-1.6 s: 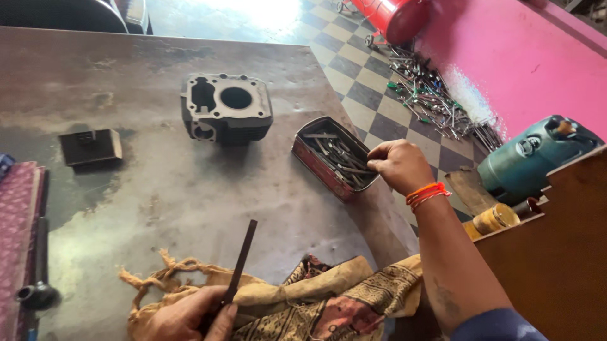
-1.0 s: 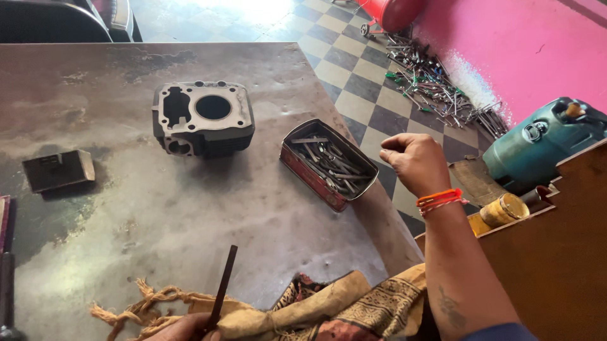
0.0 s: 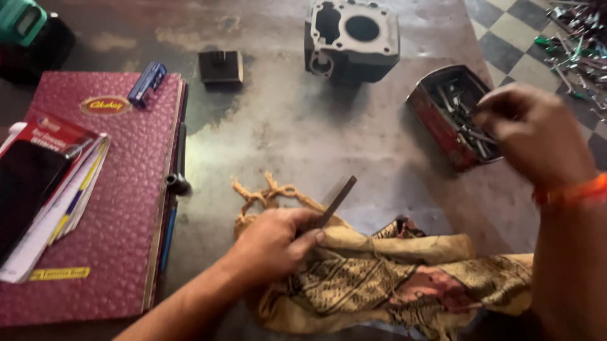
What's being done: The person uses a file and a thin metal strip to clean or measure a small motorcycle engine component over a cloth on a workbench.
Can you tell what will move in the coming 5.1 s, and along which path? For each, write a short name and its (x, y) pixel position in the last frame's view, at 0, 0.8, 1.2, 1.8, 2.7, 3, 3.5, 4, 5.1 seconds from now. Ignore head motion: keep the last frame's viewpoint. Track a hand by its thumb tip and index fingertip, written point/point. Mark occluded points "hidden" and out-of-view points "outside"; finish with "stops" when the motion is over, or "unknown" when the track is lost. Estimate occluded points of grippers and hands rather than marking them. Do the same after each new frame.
long dark flat file blade: (335, 205) (365, 190) (360, 185) (349, 189) (340, 197) (334, 192) (332, 186) (334, 191) (336, 197)
small silver metal strip: hidden (411, 187) (408, 186) (403, 216) (396, 264) (368, 230) (360, 227) (354, 231) (355, 236)
left hand: (322, 233)/(324, 219) (343, 201)/(349, 185) (339, 214)/(350, 199) (333, 186)/(324, 175) (337, 207)/(327, 175) (342, 209)/(320, 173) (341, 209)/(316, 167) (341, 212)/(317, 170) (341, 214)/(317, 175)
right hand: (477, 122)/(472, 114) (414, 190)/(415, 175) (414, 190)/(412, 179) (381, 238)/(380, 229) (403, 268)/(400, 257) (378, 243)/(375, 228) (372, 239)/(369, 222) (362, 243)/(354, 227) (363, 242)/(355, 228)

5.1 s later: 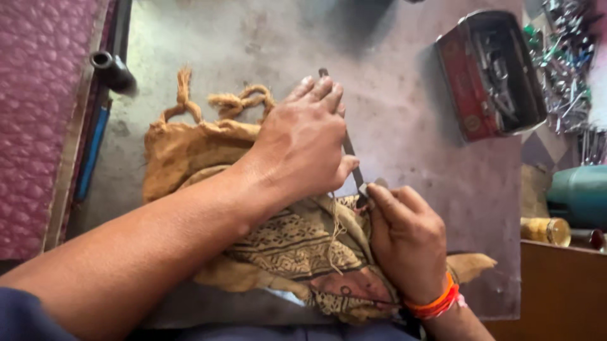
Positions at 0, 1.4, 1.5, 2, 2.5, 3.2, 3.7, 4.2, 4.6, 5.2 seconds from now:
long dark flat file blade: (346, 138) (368, 127) (368, 127) (368, 127) (368, 127) (368, 127) (368, 127) (368, 127) (368, 127) (359, 137)
small silver metal strip: (364, 190) (403, 189) (404, 188) (438, 224) (440, 208) (429, 208) hidden hidden hidden (390, 190)
tan patterned cloth with tassels: (285, 242) (285, 242) (285, 242) (285, 242) (285, 242) (313, 252) (326, 261) (313, 256) (313, 252) (302, 242)
left hand: (350, 161)/(333, 104) (388, 161)/(378, 169) (387, 158)/(378, 166) (426, 241)/(419, 231) (411, 168)/(408, 150) (419, 205)/(415, 200) (403, 241)/(401, 234) (405, 244)/(413, 237) (394, 200)/(407, 194) (364, 148)/(349, 94)
right hand: (372, 200)/(368, 182) (442, 254)/(448, 229) (444, 260)/(448, 244) (466, 249)/(430, 221) (444, 224)/(430, 209) (489, 267)/(501, 260) (520, 262)/(526, 247) (419, 255)/(411, 220) (422, 247)/(431, 206) (390, 202)/(398, 183)

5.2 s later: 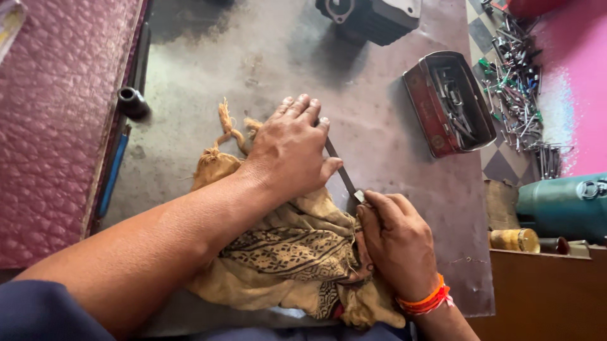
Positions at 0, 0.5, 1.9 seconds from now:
small silver metal strip: (361, 197) (353, 196) (348, 195)
left hand: (337, 162)/(321, 117) (333, 158)/(308, 102) (332, 164)/(305, 114)
right hand: (362, 207)/(367, 190) (356, 203)/(356, 189) (351, 200)/(347, 189)

